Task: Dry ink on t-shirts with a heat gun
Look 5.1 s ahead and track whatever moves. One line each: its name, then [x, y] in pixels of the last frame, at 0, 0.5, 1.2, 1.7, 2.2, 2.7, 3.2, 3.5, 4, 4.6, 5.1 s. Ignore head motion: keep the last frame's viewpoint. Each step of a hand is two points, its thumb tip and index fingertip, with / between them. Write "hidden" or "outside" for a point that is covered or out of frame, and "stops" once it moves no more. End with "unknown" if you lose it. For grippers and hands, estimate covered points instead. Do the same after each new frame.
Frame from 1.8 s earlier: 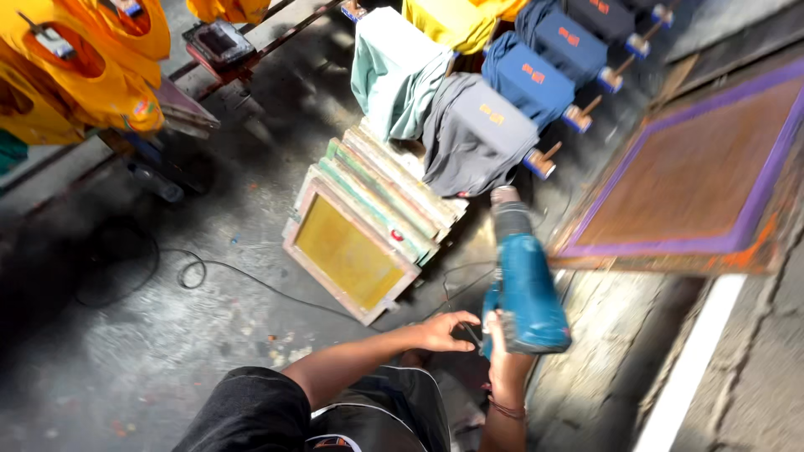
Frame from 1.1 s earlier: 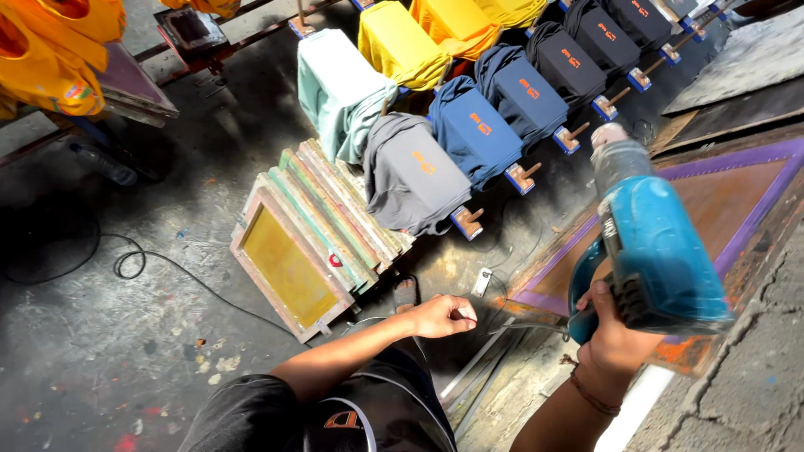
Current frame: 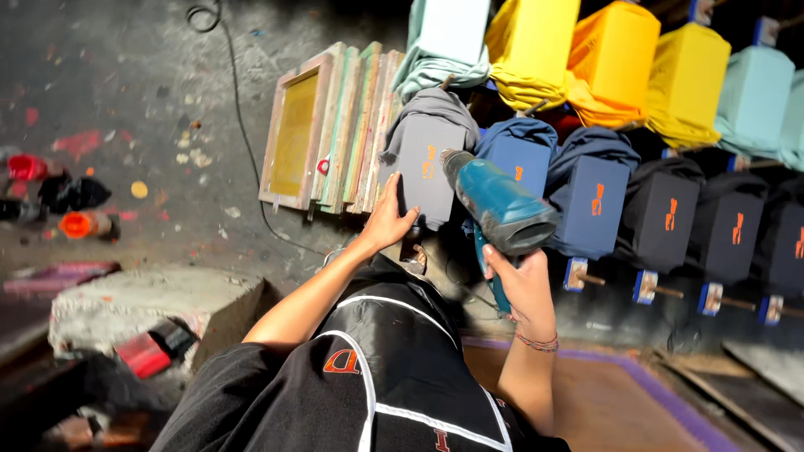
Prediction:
teal heat gun: [496, 207] [517, 178] [507, 187] [509, 193] [501, 171] [507, 155] [515, 164] [512, 168] [517, 171] [502, 162] [508, 162]
left hand: [417, 211]/[398, 173] [426, 212]/[396, 173] [431, 215]/[393, 173] [439, 218]/[396, 176] stops
right hand: [477, 252]/[483, 255] [492, 219]/[497, 215] [508, 242]/[516, 208] [524, 240]/[524, 203] [515, 213]/[518, 188] [511, 201]/[517, 176] [524, 209]/[525, 183] [519, 217]/[519, 188] [524, 220]/[526, 191] [511, 210]/[514, 185] [514, 210]/[517, 184]

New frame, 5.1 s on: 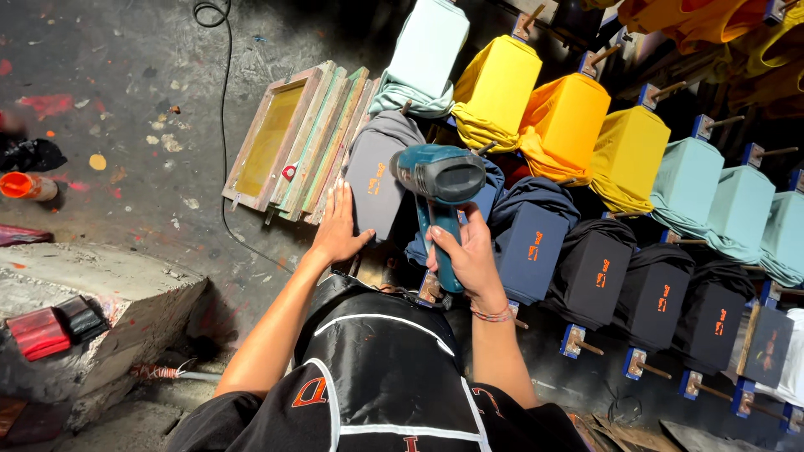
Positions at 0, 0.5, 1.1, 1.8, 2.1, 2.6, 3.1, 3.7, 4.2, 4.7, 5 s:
teal heat gun: [436, 182] [441, 177] [435, 196] [436, 186] [435, 194] [436, 197] [444, 194] [430, 190] [458, 188] [448, 184] [437, 195]
left hand: [374, 233]/[348, 186] [374, 233]/[348, 185] [373, 233]/[347, 186] [373, 234]/[347, 186] [371, 233]/[347, 185] [371, 234]/[347, 186] [374, 237]/[350, 188] [374, 235]/[350, 187] [386, 213]/[379, 174] [388, 214]/[380, 175] [378, 198]/[370, 175]
right hand: [434, 229]/[443, 205] [437, 225]/[449, 203] [439, 241]/[448, 214] [433, 230]/[444, 211] [440, 242]/[442, 212] [441, 245]/[442, 212] [446, 240]/[455, 219] [431, 236]/[441, 213] [452, 231]/[468, 213] [445, 226]/[458, 208] [440, 237]/[451, 217]

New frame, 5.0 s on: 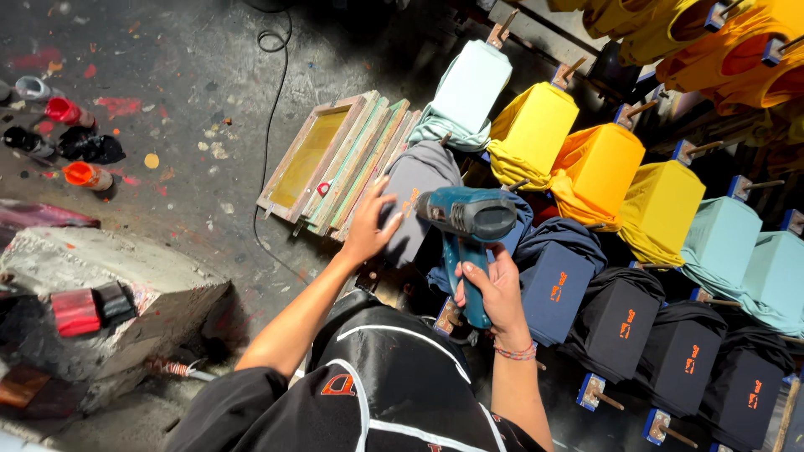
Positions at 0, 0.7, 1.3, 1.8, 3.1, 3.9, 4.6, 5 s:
teal heat gun: [464, 220] [458, 224] [456, 221] [456, 223] [457, 222] [462, 227] [502, 273] [572, 307]
left hand: [406, 219]/[401, 196] [477, 420]/[466, 403] [547, 332]/[531, 304] [504, 269]/[475, 230] [412, 226]/[398, 189] [407, 237]/[398, 196] [408, 242]/[404, 204] [407, 240]/[403, 205]
right hand: [463, 259]/[476, 242] [453, 266]/[464, 246] [451, 265]/[465, 245] [451, 269]/[463, 249] [451, 262]/[466, 245] [440, 268]/[460, 251] [489, 309]/[492, 326] [554, 339]/[551, 341]

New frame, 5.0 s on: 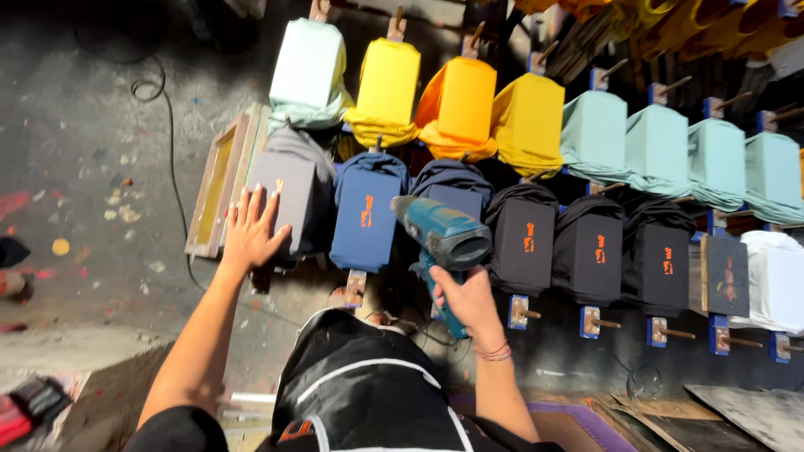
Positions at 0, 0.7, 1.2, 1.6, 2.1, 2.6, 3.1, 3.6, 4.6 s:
teal heat gun: [441, 236] [398, 230] [409, 238] [418, 233] [414, 237] [408, 234] [405, 236] [410, 239] [407, 232]
left hand: [290, 228]/[276, 196] [371, 262]/[342, 222] [378, 260]/[338, 222] stops
right hand: [432, 271]/[433, 275] [387, 261]/[390, 273] [404, 267]/[408, 275] [414, 263]/[417, 268] [411, 269]/[414, 270] [404, 268]/[408, 270] [402, 269]/[406, 270] [408, 269]/[412, 269] [407, 262]/[412, 265]

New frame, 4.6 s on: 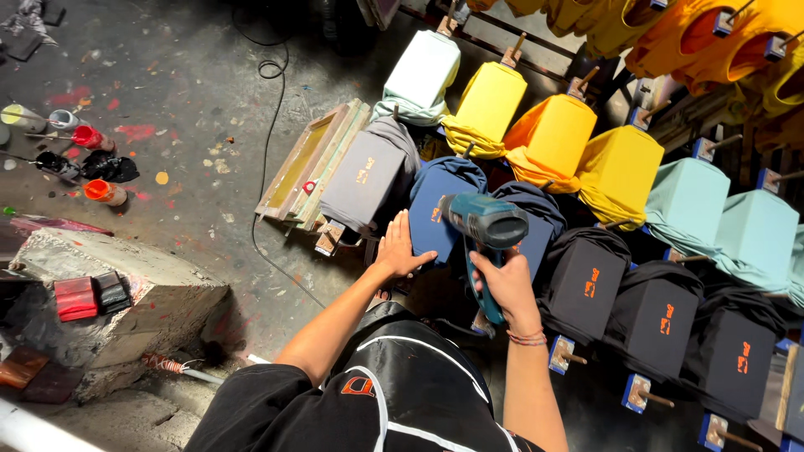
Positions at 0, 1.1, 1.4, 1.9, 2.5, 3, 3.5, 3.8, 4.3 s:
teal heat gun: [481, 225] [494, 224] [490, 224] [511, 220] [480, 222] [489, 218] [481, 219] [494, 219] [484, 213]
left hand: [437, 255]/[405, 211] [445, 244]/[424, 199] [446, 245]/[427, 202] [445, 241]/[437, 205] [444, 242]/[427, 201] [443, 244]/[436, 206] [445, 242]/[431, 201] [445, 242]/[437, 204] [446, 242]/[429, 199]
right hand: [473, 253]/[476, 258] [480, 250]/[483, 254] [477, 255]/[479, 261] [494, 244]/[496, 249] [467, 252]/[471, 255] [475, 245]/[479, 249] [471, 244]/[474, 248] [478, 244]/[482, 247] [469, 239]/[473, 242]

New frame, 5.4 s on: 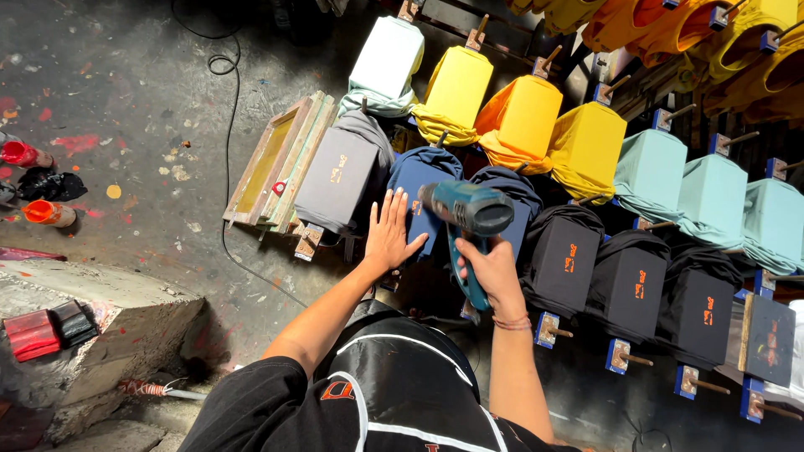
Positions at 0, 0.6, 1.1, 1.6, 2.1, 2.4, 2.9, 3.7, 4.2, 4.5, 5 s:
teal heat gun: [466, 213] [463, 207] [453, 218] [454, 222] [492, 246] [542, 271] [570, 261] [573, 240] [568, 242] [571, 239] [564, 241]
right hand: [455, 244]/[458, 246] [453, 233]/[454, 237] [442, 241]/[446, 247] [439, 247]/[442, 256] [469, 271]/[472, 274] [521, 290]/[524, 298] [558, 288]/[562, 291] [564, 269]/[565, 270] [560, 270]/[562, 272] stops

